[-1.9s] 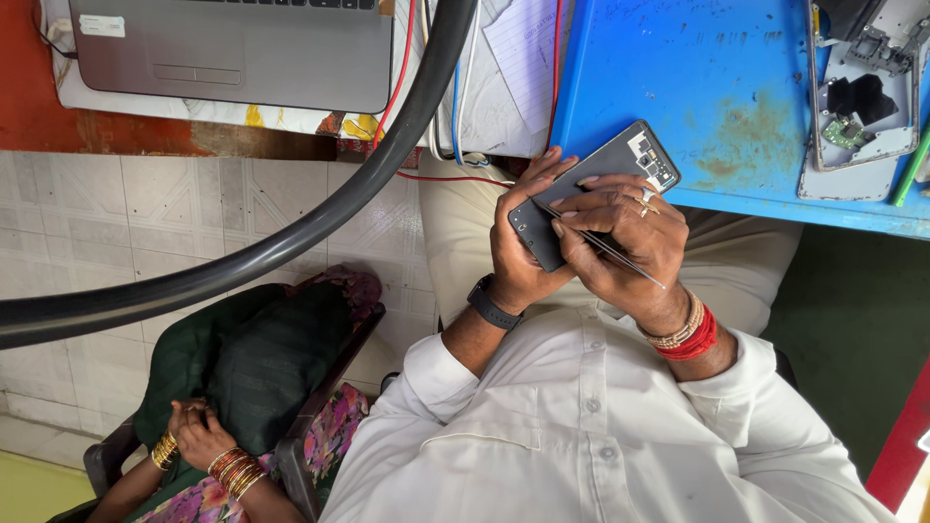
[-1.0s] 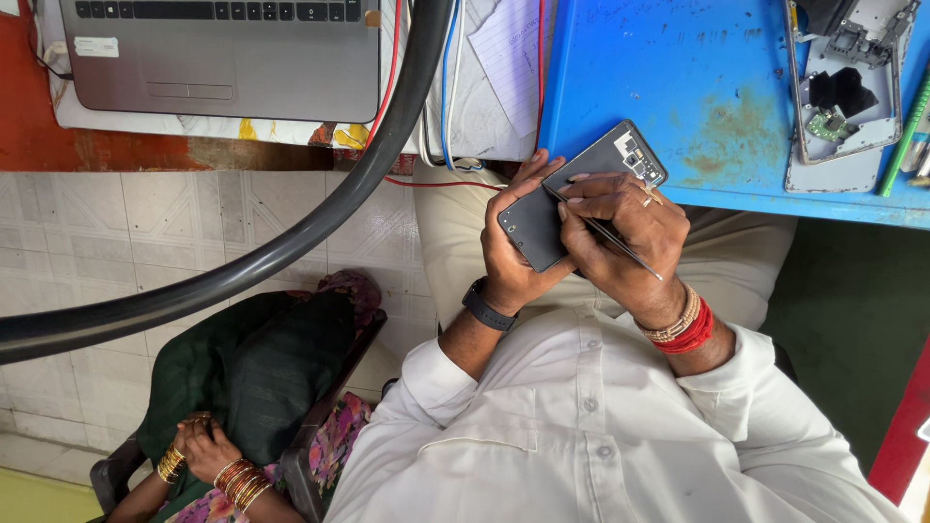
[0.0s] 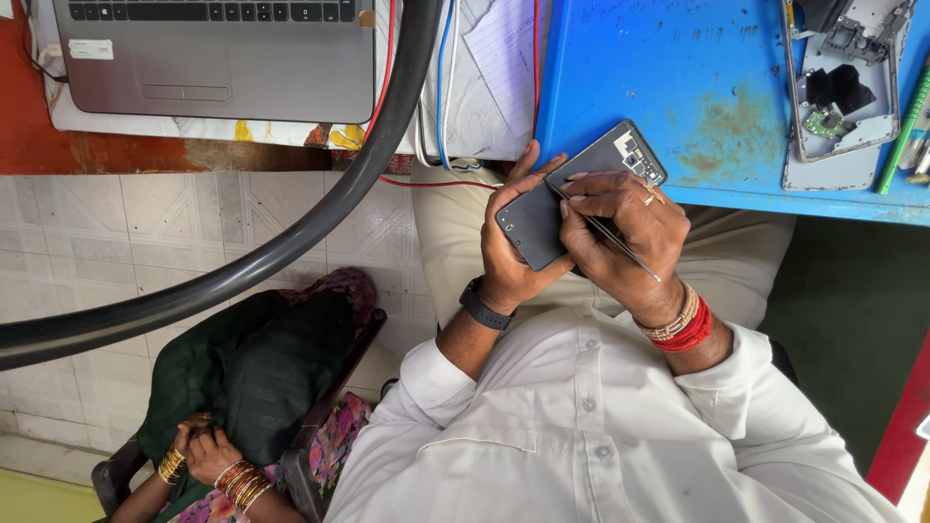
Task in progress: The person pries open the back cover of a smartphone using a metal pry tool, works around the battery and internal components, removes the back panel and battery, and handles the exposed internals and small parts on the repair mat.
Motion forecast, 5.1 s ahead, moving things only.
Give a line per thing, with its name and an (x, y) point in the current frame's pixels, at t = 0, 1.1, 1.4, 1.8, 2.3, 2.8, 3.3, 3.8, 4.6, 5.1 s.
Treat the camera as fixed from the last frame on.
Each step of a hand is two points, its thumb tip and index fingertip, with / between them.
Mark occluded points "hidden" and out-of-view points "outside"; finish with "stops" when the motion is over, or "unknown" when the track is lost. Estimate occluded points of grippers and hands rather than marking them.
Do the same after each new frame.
dark gray phone display panel: (581, 195) (581, 194) (580, 194) (581, 193) (580, 194) (586, 197) (575, 214) (578, 213) (598, 206) (573, 226)
metal tweezers: (606, 234) (604, 234) (605, 232) (604, 232) (601, 233) (665, 233) (580, 246) (579, 250) (659, 239) (575, 272)
left hand: (587, 245)/(538, 180) (587, 244)/(538, 180) (588, 244)/(537, 179) (588, 244)/(538, 177) (587, 243)/(539, 177) (593, 241)/(553, 169) (597, 248)/(549, 164) (594, 247)/(558, 176) (603, 245)/(557, 163) (596, 247)/(554, 167)
right hand: (569, 204)/(585, 205) (567, 206)/(582, 205) (567, 204)/(583, 204) (567, 203)/(582, 203) (562, 207)/(577, 205) (606, 191)/(601, 179) (586, 203)/(557, 182) (568, 209)/(569, 195) (608, 192)/(612, 181) (592, 219)/(558, 188)

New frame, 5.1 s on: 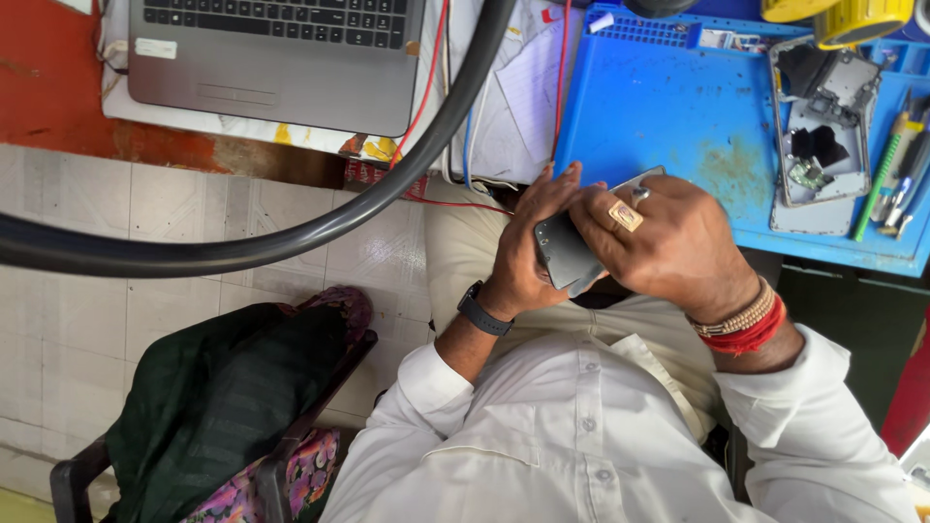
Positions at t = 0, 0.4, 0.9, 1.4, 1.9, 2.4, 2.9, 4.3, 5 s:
dark gray phone display panel: (586, 240) (581, 239) (588, 233) (589, 232) (597, 230) (593, 236) (588, 237) (602, 220) (601, 223)
metal tweezers: (587, 278) (595, 275) (611, 268) (616, 264) (620, 275) (630, 273) (590, 283) (718, 273) (632, 249)
left hand: (604, 263)/(574, 183) (597, 264)/(576, 191) (604, 267)/(580, 193) (604, 267)/(577, 191) (605, 267)/(580, 196) (612, 270)/(578, 191) (606, 269)/(588, 202) (607, 262)/(572, 186) (604, 265)/(575, 189)
right hand: (605, 232)/(578, 200) (594, 229)/(579, 207) (582, 217)/(586, 204) (589, 209)/(595, 200) (588, 228)/(600, 223) (587, 222)/(590, 210) (582, 226)/(589, 213) (686, 270)/(682, 261) (607, 236)/(620, 231)

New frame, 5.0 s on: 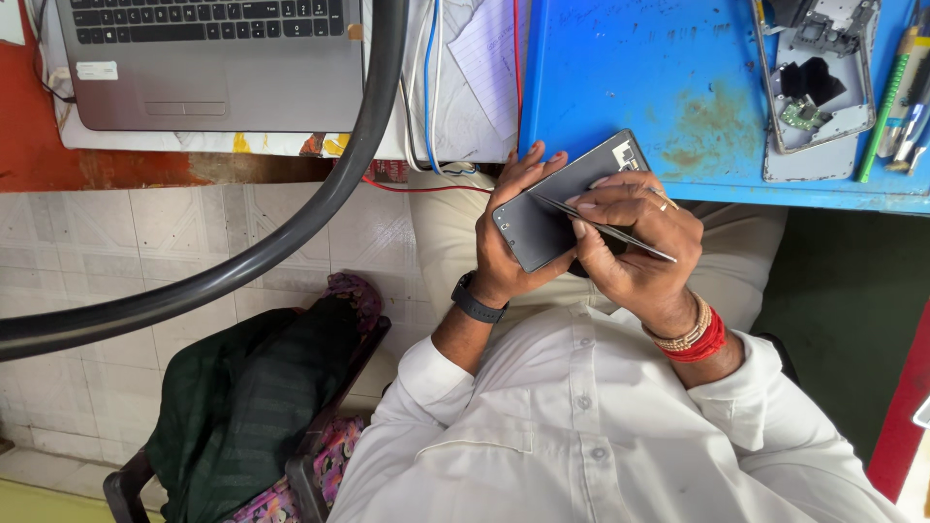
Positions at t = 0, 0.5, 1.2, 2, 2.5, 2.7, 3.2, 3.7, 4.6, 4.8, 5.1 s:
metal tweezers: (604, 228) (586, 238) (574, 248) (573, 249) (578, 239) (604, 230) (573, 241) (601, 236) (599, 224) (626, 204) (635, 202)
right hand: (577, 217)/(590, 211) (559, 226)/(570, 225) (544, 237)/(552, 233) (546, 240)/(555, 236) (549, 229)/(558, 225) (571, 216)/(584, 217) (542, 229)/(552, 230) (570, 218)/(580, 221) (571, 209)/(581, 210) (601, 188)/(612, 188) (610, 188)/(621, 186)

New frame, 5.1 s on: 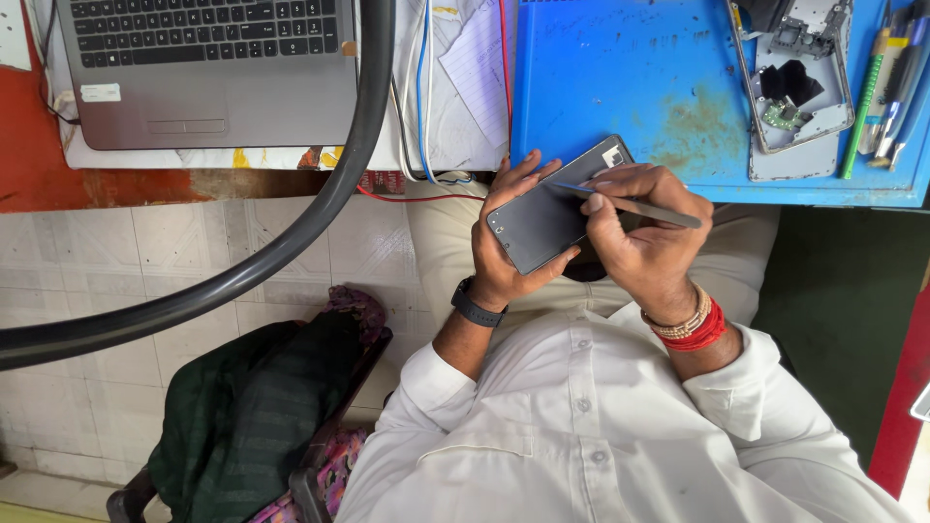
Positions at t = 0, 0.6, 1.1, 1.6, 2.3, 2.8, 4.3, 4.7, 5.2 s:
dark gray phone display panel: (564, 203) (565, 203) (566, 204) (564, 204) (571, 205) (578, 206) (562, 125) (558, 104) (547, 100)
metal tweezers: (623, 203) (630, 199) (632, 201) (627, 201) (666, 185) (585, 269) (673, 90) (700, 72) (700, 79)
left hand: (576, 246)/(535, 179) (577, 247)/(537, 181) (578, 249)/(530, 177) (577, 250)/(529, 181) (579, 248)/(537, 186) (588, 271)/(540, 176) (565, 125)/(571, 103) (561, 116)/(541, 49) (550, 114)/(532, 42)
right hand: (599, 191)/(610, 189) (603, 184)/(616, 184) (611, 185)/(621, 190) (604, 186)/(617, 189) (653, 162)/(662, 152) (558, 288)/(568, 274) (675, 144)/(667, 137) (705, 134)/(723, 113) (914, 323)/outside

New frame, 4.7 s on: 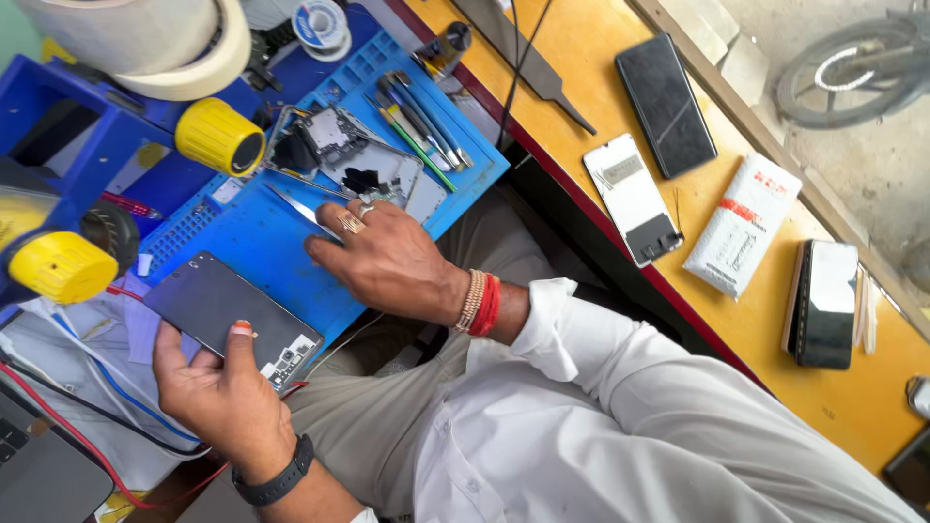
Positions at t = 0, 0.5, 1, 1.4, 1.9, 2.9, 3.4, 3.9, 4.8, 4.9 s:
dark gray phone display panel: (234, 320) (226, 321) (226, 323) (226, 324) (225, 322) hidden hidden hidden (206, 341) (206, 341)
cracked phone screen with white back: (634, 199) (634, 199) (634, 199) (634, 199) (631, 187) (252, 279) (240, 302) (235, 326) (336, 356) (346, 344)
left hand: (244, 326)/(179, 304) (239, 327)/(169, 305) (241, 329)/(169, 307) (249, 327)/(174, 310) (250, 324)/(178, 308) (262, 308)/(262, 282) (245, 324)/(255, 307) (230, 361)/(234, 318) (308, 381)/(313, 362) (320, 368)/(326, 352)
right hand: (329, 264)/(323, 246) (546, 254)/(550, 246) (653, 236)/(705, 196) (611, 249)/(676, 190) (621, 237)/(672, 196) (298, 344)/(285, 270) (324, 298)/(319, 293) (324, 296)/(316, 288) (326, 342)/(322, 295) (333, 328)/(329, 284)

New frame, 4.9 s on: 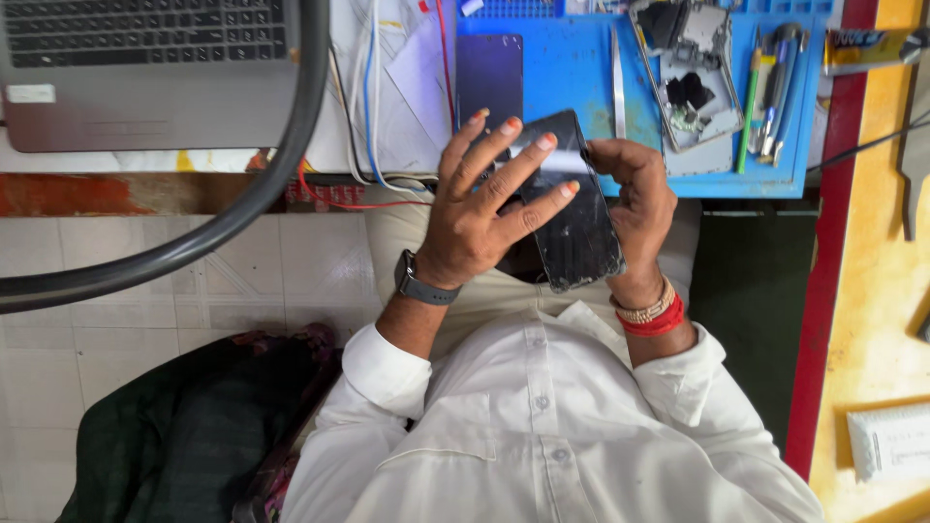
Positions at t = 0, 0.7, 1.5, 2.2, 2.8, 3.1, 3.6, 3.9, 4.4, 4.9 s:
cracked phone screen with white back: (570, 200) (539, 193) (472, 169) (400, 132) (379, 125) (384, 126) (394, 117) (405, 91) (413, 70) (413, 87)
left hand: (548, 197)/(575, 189) (524, 206)/(533, 207) (454, 180)/(468, 167) (386, 134)/(388, 157) (367, 128)/(366, 117) (371, 130)/(372, 118) (378, 123)/(374, 119) (395, 85)/(386, 112) (447, 98)/(407, 86) (537, 119)/(470, 23)
right hand: (568, 180)/(605, 145) (556, 224)/(555, 213) (531, 208)/(526, 198) (568, 171)/(568, 177) (553, 172)/(559, 183) (551, 175)/(559, 185) (550, 181)/(557, 187) (564, 190)/(573, 195) (669, 150)/(725, 122) (657, 129)/(775, 50)

